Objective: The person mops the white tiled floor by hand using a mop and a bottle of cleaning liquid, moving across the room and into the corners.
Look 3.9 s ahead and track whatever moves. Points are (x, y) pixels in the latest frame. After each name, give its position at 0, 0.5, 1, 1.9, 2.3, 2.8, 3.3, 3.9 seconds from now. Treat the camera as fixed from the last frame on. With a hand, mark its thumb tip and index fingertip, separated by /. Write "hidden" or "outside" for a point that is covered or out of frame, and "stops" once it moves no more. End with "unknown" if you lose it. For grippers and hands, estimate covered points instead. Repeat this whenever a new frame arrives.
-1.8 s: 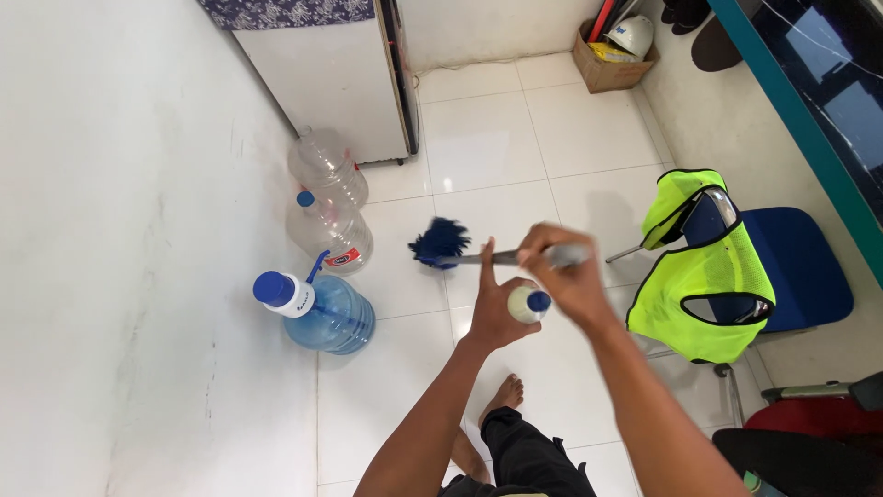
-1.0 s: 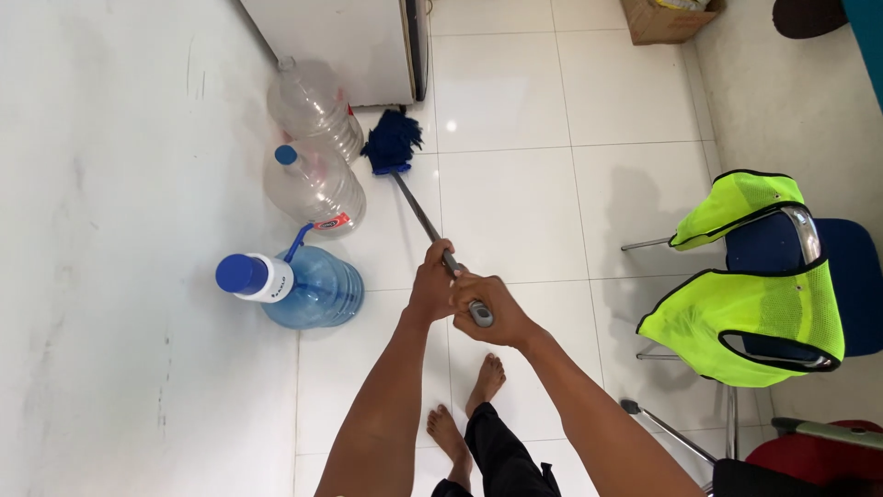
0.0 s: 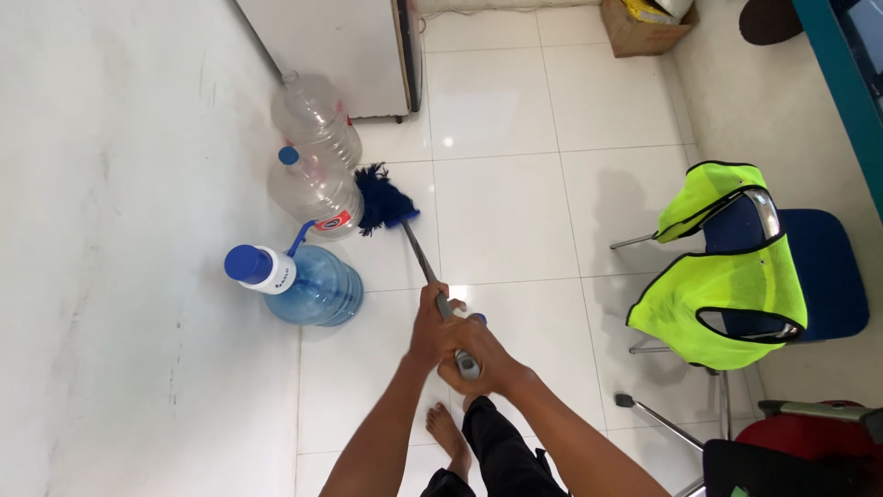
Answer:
blue string mop with grey handle: (419, 255) (464, 271) (460, 241) (492, 218) (536, 289) (559, 218) (573, 284) (575, 225)
small blue-capped bottle of yellowish cleaning liquid: (472, 320) (498, 327) hidden hidden (562, 356) (548, 292) (557, 356) (553, 295)
left hand: (474, 323)/(452, 301) (500, 334)/(488, 309) (498, 303)/(493, 285) (517, 283)/(509, 260) (559, 350)/(548, 334) (548, 292)/(548, 285) (559, 378)/(561, 349) (552, 301)/(558, 275)
right hand: (448, 363)/(460, 363) (466, 367)/(477, 373) (467, 329)/(485, 334) (494, 311)/(509, 316) (539, 381)/(562, 394) (536, 313)/(547, 315) (527, 374)/(542, 383) (528, 310)/(536, 311)

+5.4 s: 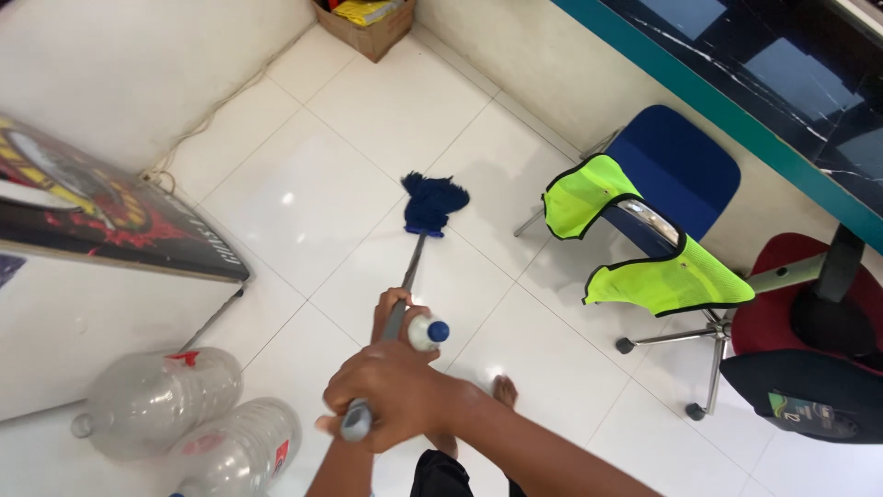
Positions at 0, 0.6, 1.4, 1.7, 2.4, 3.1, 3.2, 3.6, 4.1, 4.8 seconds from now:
blue string mop with grey handle: (413, 265) (491, 128) (496, 149) (556, 121) (483, 164) (571, 136) (562, 139) (480, 214) (500, 342) outside
small blue-capped bottle of yellowish cleaning liquid: (425, 333) (497, 189) (502, 222) (550, 184) (477, 225) (556, 197) (552, 195) (480, 270) hidden hidden
left hand: (440, 351)/(428, 314) (507, 207)/(500, 179) (518, 244)/(503, 211) (558, 209)/(553, 181) (488, 245)/(480, 215) (551, 195)/(555, 181) (545, 200)/(548, 179) (471, 273)/(474, 262) (530, 413)/(536, 362) outside
right hand: (335, 420)/(368, 410) (435, 199)/(456, 204) (454, 234)/(465, 229) (505, 182)/(512, 175) (407, 220)/(402, 218) (509, 202)/(513, 196) (511, 205)/(521, 199) (445, 311)/(460, 316) (534, 423)/(544, 431) outside

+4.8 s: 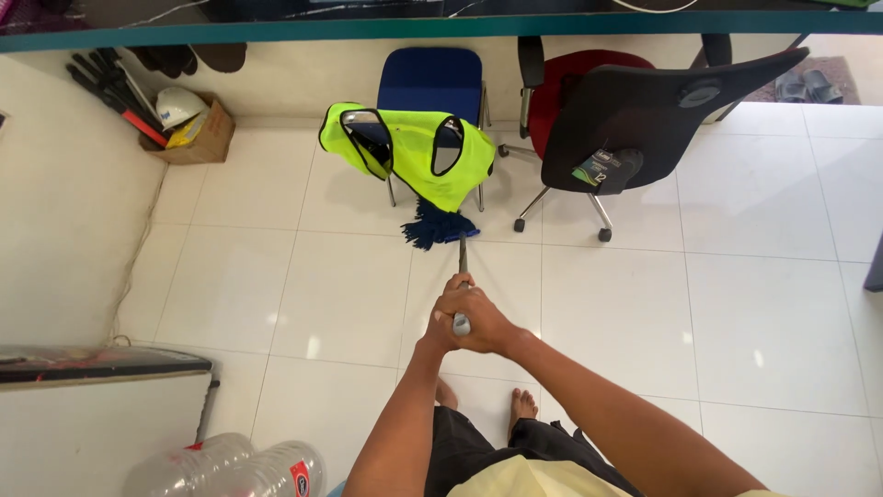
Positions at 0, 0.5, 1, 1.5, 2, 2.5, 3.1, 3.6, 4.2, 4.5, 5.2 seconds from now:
blue string mop with grey handle: (462, 257) (433, 223) (429, 171) (419, 196) (445, 167) (436, 213) (418, 203) (444, 221) (440, 282) (448, 281) (556, 253)
small blue-capped bottle of yellowish cleaning liquid: hidden hidden hidden (447, 254) (452, 262) (457, 270) hidden hidden hidden hidden (591, 350)
left hand: (481, 314)/(477, 291) (439, 287)/(436, 252) (434, 238)/(444, 199) (454, 271)/(433, 239) (456, 217)/(461, 205) (447, 266)/(445, 261) (434, 255)/(439, 254) (468, 284)/(462, 269) (477, 339)/(469, 331) (498, 357)/(495, 328) (569, 339)/(556, 335)
right hand: (446, 319)/(447, 321) (409, 289)/(419, 297) (412, 215)/(419, 217) (390, 253)/(399, 257) (428, 213)/(432, 215) (405, 271)/(412, 274) (382, 256)/(389, 258) (433, 284)/(427, 278) (455, 360)/(453, 357) (480, 358)/(487, 353) (598, 283)/(611, 278)

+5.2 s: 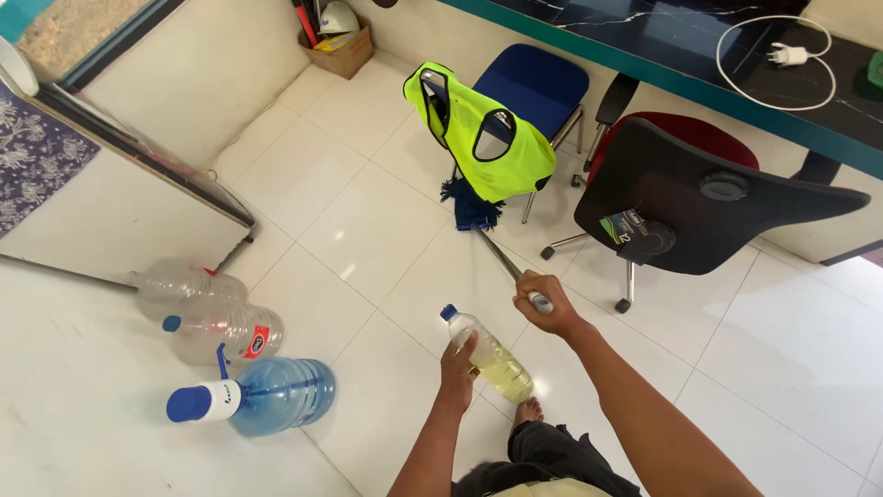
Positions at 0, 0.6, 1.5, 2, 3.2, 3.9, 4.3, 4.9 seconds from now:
blue string mop with grey handle: (497, 253) (544, 314) (574, 287) (599, 285) (528, 297) (425, 461) (493, 345) (559, 300)
small blue-capped bottle of yellowish cleaning liquid: (490, 358) (509, 426) (550, 494) (573, 409) hidden hidden hidden hidden
left hand: (474, 334)/(475, 331) (477, 391)/(505, 405) (504, 466)/(523, 479) (580, 384)/(565, 384) (588, 350)/(583, 338) (515, 476)/(502, 465) (571, 380)/(563, 373) (600, 369)/(598, 355)
right hand: (517, 298)/(529, 300) (573, 362)/(586, 363) (585, 323)/(602, 320) (621, 313)/(636, 314) (598, 365)/(615, 368) outside (588, 421)/(596, 410) (609, 411)/(613, 405)

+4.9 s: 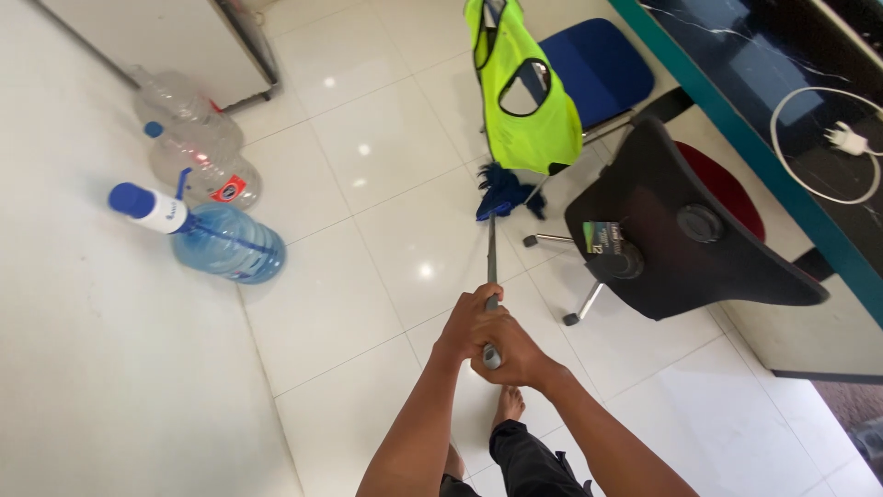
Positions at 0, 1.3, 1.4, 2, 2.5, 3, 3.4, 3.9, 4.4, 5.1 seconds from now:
blue string mop with grey handle: (491, 251) (534, 172) (541, 162) (528, 154) (411, 235) (263, 363) (345, 338) (523, 267) (438, 306) (325, 410)
left hand: (499, 333)/(503, 319) (536, 249)/(543, 228) (548, 230)/(551, 218) (532, 215)/(530, 196) (431, 294)/(428, 279) (337, 391)/(323, 380) (437, 385)/(419, 359) (567, 350)/(563, 312) (491, 368)/(491, 337) (421, 429)/(399, 420)
right hand: (478, 361)/(484, 356) (535, 249)/(548, 245) (540, 230)/(553, 225) (517, 219)/(531, 215) (403, 319)/(416, 311) (304, 424)/(321, 412) (419, 399)/(437, 386) (566, 349)/(589, 348) (488, 373)/(501, 366) (411, 465)/(423, 443)

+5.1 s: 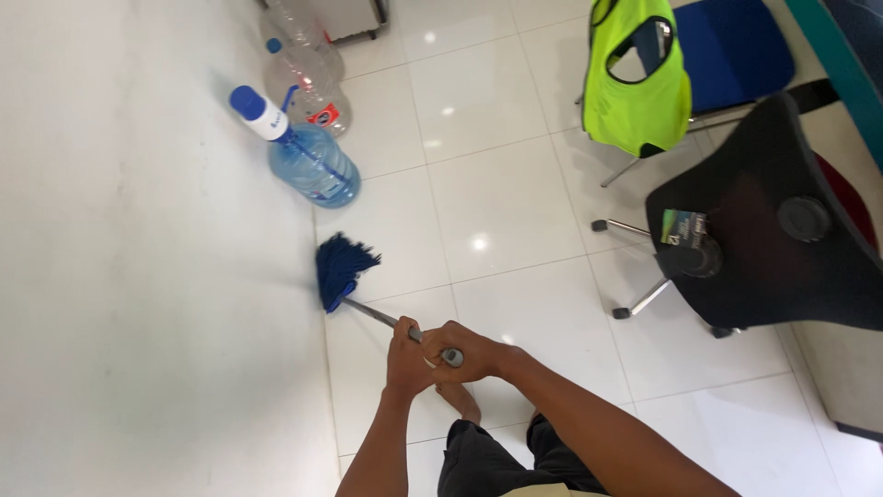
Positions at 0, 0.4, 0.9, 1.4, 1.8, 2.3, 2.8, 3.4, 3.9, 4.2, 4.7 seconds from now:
blue string mop with grey handle: (371, 312) (478, 264) (569, 254) (402, 287) (325, 339) (516, 343) (597, 371) (425, 350) (552, 363) (574, 361) (535, 281)
small blue-capped bottle of yellowish cleaning liquid: hidden hidden hidden hidden hidden hidden hidden hidden (518, 433) (522, 422) (500, 335)
left hand: (450, 357)/(432, 343) (566, 337)/(554, 309) (595, 334)/(594, 296) (421, 323)/(418, 319) (392, 376)/(383, 367) (547, 390)/(534, 372) (578, 423)/(572, 408) (470, 417)/(461, 402) (520, 420)/(538, 386) (522, 430)/(540, 412) (486, 350)/(508, 322)
right hand: (436, 376)/(451, 360) (553, 344)/(577, 334) (568, 320)/(588, 318) (378, 376)/(387, 369) (367, 410)/(385, 395) (523, 457)/(544, 464) (542, 467)/(569, 486) (440, 429)/(460, 442) (470, 437)/(475, 447) (488, 387)/(489, 404) (435, 285)/(435, 300)

